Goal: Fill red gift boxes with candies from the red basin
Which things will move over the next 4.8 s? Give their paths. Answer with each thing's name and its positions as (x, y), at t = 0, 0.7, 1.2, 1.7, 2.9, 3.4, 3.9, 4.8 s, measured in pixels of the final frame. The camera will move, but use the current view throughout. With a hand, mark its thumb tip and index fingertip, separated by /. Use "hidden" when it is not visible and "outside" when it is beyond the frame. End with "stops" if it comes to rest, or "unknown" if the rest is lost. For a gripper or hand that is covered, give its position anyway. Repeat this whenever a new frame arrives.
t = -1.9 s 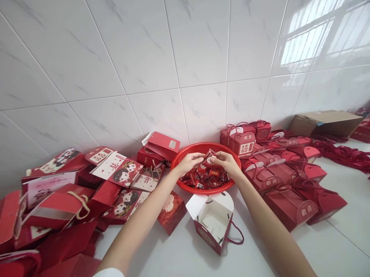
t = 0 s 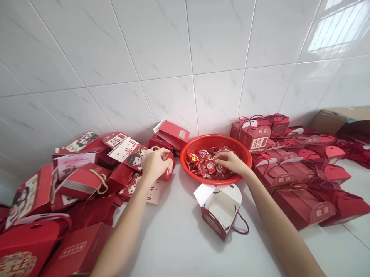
small red box with gold pattern: (164, 171) (181, 173) stops
bunch of red wrapped candies: (210, 166) (227, 154) (226, 153) (224, 153) (220, 148) (219, 154) stops
left hand: (169, 160)/(171, 156) (184, 145)/(183, 142) (207, 159)/(211, 157) (212, 167)/(213, 162) (216, 155)/(218, 150) (215, 153)/(220, 147) (210, 157)/(217, 152) (222, 153)/(221, 153)
right hand: (214, 162)/(215, 162) (230, 146)/(231, 146) (229, 147)/(229, 147) (228, 147)/(228, 147) (224, 147)/(225, 148) (222, 150)/(223, 149) (223, 150)/(224, 149) (221, 148)/(223, 152)

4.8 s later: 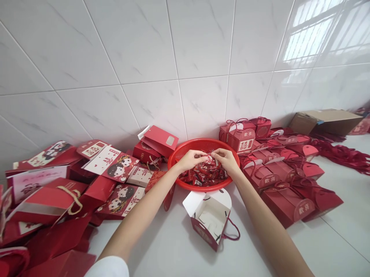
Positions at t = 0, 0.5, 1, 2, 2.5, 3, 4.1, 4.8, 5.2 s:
left hand: (211, 158)/(210, 157) (205, 153)/(203, 148) (192, 162)/(194, 157) (195, 158)/(195, 158) (196, 165)/(193, 165) (196, 160)/(192, 156) (204, 157)/(201, 153) (204, 158)/(201, 154) (201, 158)/(199, 155)

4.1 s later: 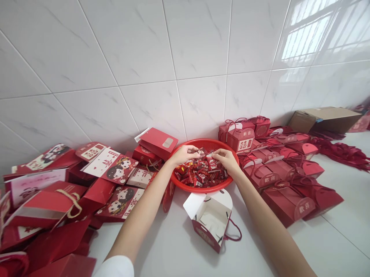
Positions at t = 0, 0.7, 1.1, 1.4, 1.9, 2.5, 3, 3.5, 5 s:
bunch of red wrapped candies: (212, 162) (212, 162) (212, 161) (216, 158) (218, 157) (218, 156) (218, 156) (219, 156) (216, 158)
left hand: (203, 157)/(201, 153) (203, 158)/(200, 155) (201, 158)/(198, 156) (192, 162)/(193, 159) (198, 173)/(194, 166) (197, 177)/(194, 170) (194, 175)/(194, 170) (203, 153)/(203, 148) (204, 159)/(212, 150)
right hand: (212, 155)/(214, 156) (211, 155)/(213, 156) (212, 153)/(215, 156) (214, 149)/(217, 153) (218, 152)/(217, 150) (216, 151)/(217, 149) stops

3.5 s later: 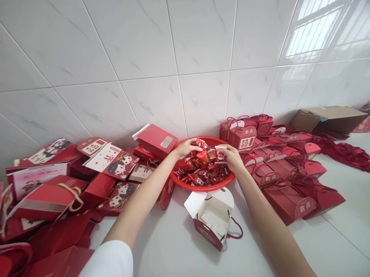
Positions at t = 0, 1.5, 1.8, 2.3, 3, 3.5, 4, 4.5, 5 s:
left hand: (203, 150)/(204, 145) (205, 157)/(213, 148) (207, 155)/(213, 148) (211, 160)/(212, 155) (188, 172)/(195, 171) (196, 176)/(190, 173) (199, 180)/(196, 178) (194, 183)/(196, 178) (200, 155)/(200, 152)
right hand: (218, 150)/(218, 146) (216, 148)/(216, 144) (218, 144)/(218, 142) (221, 145)/(223, 138) (222, 144)/(226, 137) (220, 145)/(224, 137) (218, 146)/(222, 137) (217, 147)/(221, 138) (216, 148)/(219, 139)

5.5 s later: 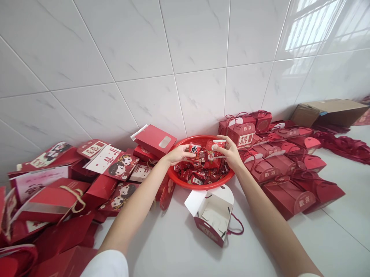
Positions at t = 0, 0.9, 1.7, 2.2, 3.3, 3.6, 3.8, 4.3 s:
bunch of red wrapped candies: (215, 152) (208, 156) (200, 160) (201, 161) (204, 164) (204, 182) (209, 220) (209, 220)
red candy packet with dark and white print: (195, 150) (191, 155) (190, 161) (194, 162) (198, 175) (200, 180) (201, 179) (203, 177)
left hand: (198, 156)/(200, 149) (188, 155)/(194, 153) (193, 160)/(194, 155) (197, 163)/(198, 157) (202, 176)/(204, 160) (195, 186)/(201, 177) (186, 174)/(190, 169) (197, 186)/(197, 180)
right hand: (214, 147)/(217, 137) (209, 150)/(212, 139) (202, 161)/(203, 147) (202, 160)/(203, 147) (202, 165)/(200, 147) (206, 179)/(192, 167) (208, 197)/(190, 186) (208, 182)/(197, 175)

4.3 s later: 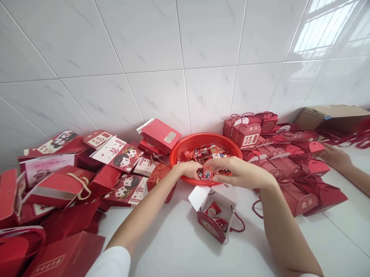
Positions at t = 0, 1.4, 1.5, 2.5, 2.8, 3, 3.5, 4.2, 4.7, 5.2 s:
red gift box with white lining and cord handle: (216, 215) (216, 215) (216, 215) (216, 215) (216, 215) (216, 215) (217, 234) (213, 239) (213, 235) (218, 234)
red candy packet with dark and white print: (207, 173) (204, 156) (205, 156) hidden hidden hidden hidden hidden hidden hidden
left hand: (200, 182)/(200, 176) (204, 162)/(206, 150) (204, 162)/(206, 151) (203, 223)/(197, 206) (201, 232)/(201, 211) (197, 248)/(203, 234) (210, 255)/(210, 243) (208, 244)/(214, 221) (206, 239)/(212, 216) (208, 212)/(213, 210)
right hand: (214, 177)/(203, 171) (212, 155)/(214, 155) (213, 155)/(215, 155) (234, 213)/(222, 188) (230, 209)/(225, 189) (225, 218)/(219, 181) (219, 226)/(220, 222) (231, 216)/(225, 213) (238, 227)/(231, 206) (227, 217)/(223, 198)

